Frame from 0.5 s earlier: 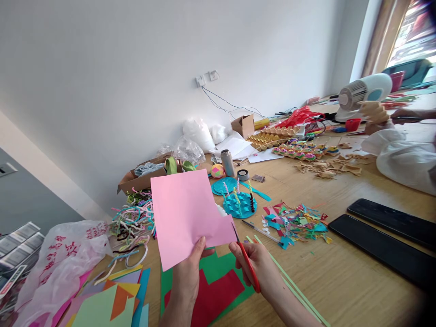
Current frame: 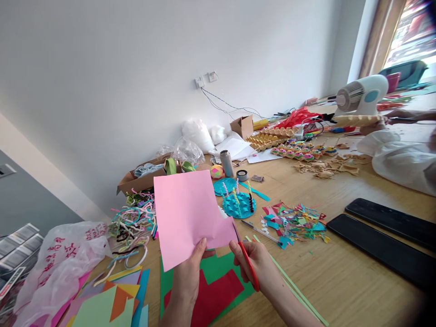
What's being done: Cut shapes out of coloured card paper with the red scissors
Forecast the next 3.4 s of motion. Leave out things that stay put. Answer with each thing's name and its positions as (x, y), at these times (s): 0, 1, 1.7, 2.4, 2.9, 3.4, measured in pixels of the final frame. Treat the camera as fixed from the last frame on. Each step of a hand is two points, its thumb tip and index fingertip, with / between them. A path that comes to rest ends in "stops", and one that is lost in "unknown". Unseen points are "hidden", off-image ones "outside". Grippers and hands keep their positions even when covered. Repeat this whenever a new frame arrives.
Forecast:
pink card sheet: (190, 218) (193, 218) (193, 217) (195, 218) (194, 218) (174, 211)
red-handled scissors: (246, 257) (247, 255) (247, 255) (247, 255) (248, 255) (267, 266)
left hand: (206, 237)/(191, 225) (208, 238)/(190, 225) (209, 238)/(192, 224) (209, 239)/(194, 225) (209, 238)/(194, 226) (194, 236)/(180, 222)
right hand: (227, 239)/(236, 265) (226, 244)/(236, 262) (225, 247)/(238, 261) (227, 244)/(238, 260) (227, 245)/(237, 260) (243, 258)/(260, 275)

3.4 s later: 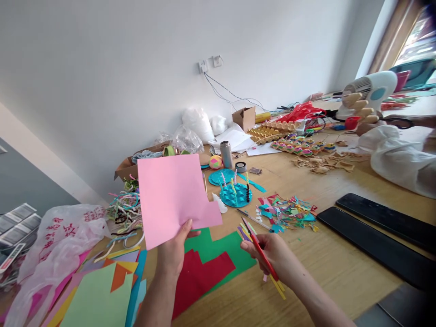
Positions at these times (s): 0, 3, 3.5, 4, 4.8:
pink card sheet: (174, 197) outside stops
red-handled scissors: (260, 249) hidden hidden (293, 269) (252, 272)
red card sheet: (198, 276) (185, 275) (181, 270) (181, 244) (203, 255)
left hand: (192, 220)/(179, 208) (208, 293)/(207, 286) (190, 271)/(195, 275) (162, 239)/(161, 234) (185, 243)/(184, 239)

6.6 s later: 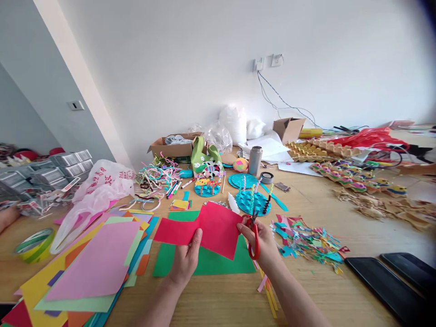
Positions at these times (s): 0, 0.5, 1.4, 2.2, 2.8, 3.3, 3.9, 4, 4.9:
red-handled scissors: (253, 230) (258, 229) (237, 243) (223, 249) stops
red card sheet: (208, 230) (211, 234) (179, 214) (182, 217) stops
left hand: (202, 232)/(200, 224) (217, 241)/(220, 253) (186, 214)/(186, 213) (186, 215)/(188, 210) (188, 217)/(189, 210) (188, 217)/(188, 210) (198, 224)/(196, 219) stops
right hand: (237, 225)/(242, 228) (241, 222)/(244, 230) (222, 225)/(222, 244) (208, 236)/(211, 259) stops

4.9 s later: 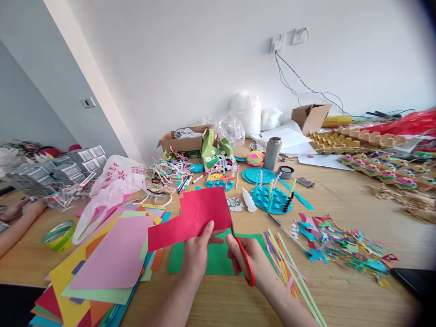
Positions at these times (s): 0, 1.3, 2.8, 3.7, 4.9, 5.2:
left hand: (213, 222)/(210, 216) (212, 222)/(209, 215) (212, 222)/(209, 214) (215, 223)/(214, 218) (219, 226)/(217, 223) (218, 225)/(216, 222)

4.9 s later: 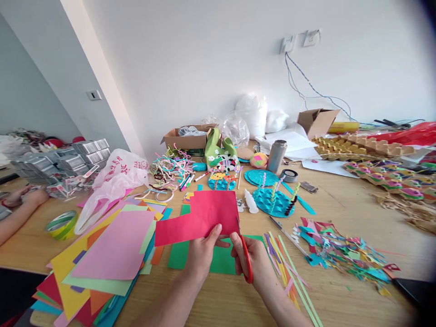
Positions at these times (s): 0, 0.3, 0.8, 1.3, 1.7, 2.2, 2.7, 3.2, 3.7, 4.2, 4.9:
left hand: (221, 225)/(219, 222) (220, 224)/(218, 221) (223, 225)/(220, 222) (223, 226)/(220, 222) (224, 227)/(223, 224) (226, 228)/(225, 225) stops
right hand: (227, 231)/(233, 256) (228, 230)/(234, 256) (230, 230)/(234, 256) (230, 230)/(235, 256) (232, 229)/(236, 255) stops

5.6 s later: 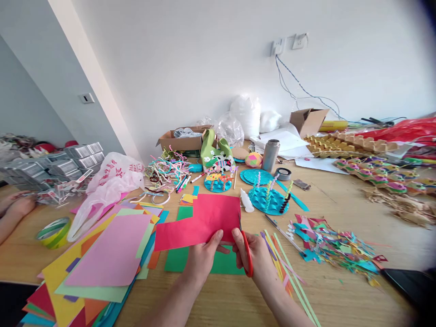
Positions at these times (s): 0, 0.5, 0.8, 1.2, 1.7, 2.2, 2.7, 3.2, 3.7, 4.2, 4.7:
left hand: (222, 230)/(221, 226) (222, 230)/(222, 228) (223, 230)/(225, 230) (223, 230)/(223, 229) (225, 230)/(224, 227) (226, 232)/(225, 229) (226, 232)/(226, 230) (227, 234)/(226, 230) (228, 235)/(227, 231) (228, 235)/(227, 232) (230, 235)/(234, 236)
right hand: (231, 227)/(237, 252) (231, 227)/(237, 252) (230, 228)/(239, 252) (231, 228)/(239, 253) (232, 228)/(238, 254) (233, 227)/(240, 254) (234, 227)/(238, 253) (234, 225)/(238, 251) (235, 225)/(236, 249) (238, 225)/(235, 249) (240, 225)/(234, 245)

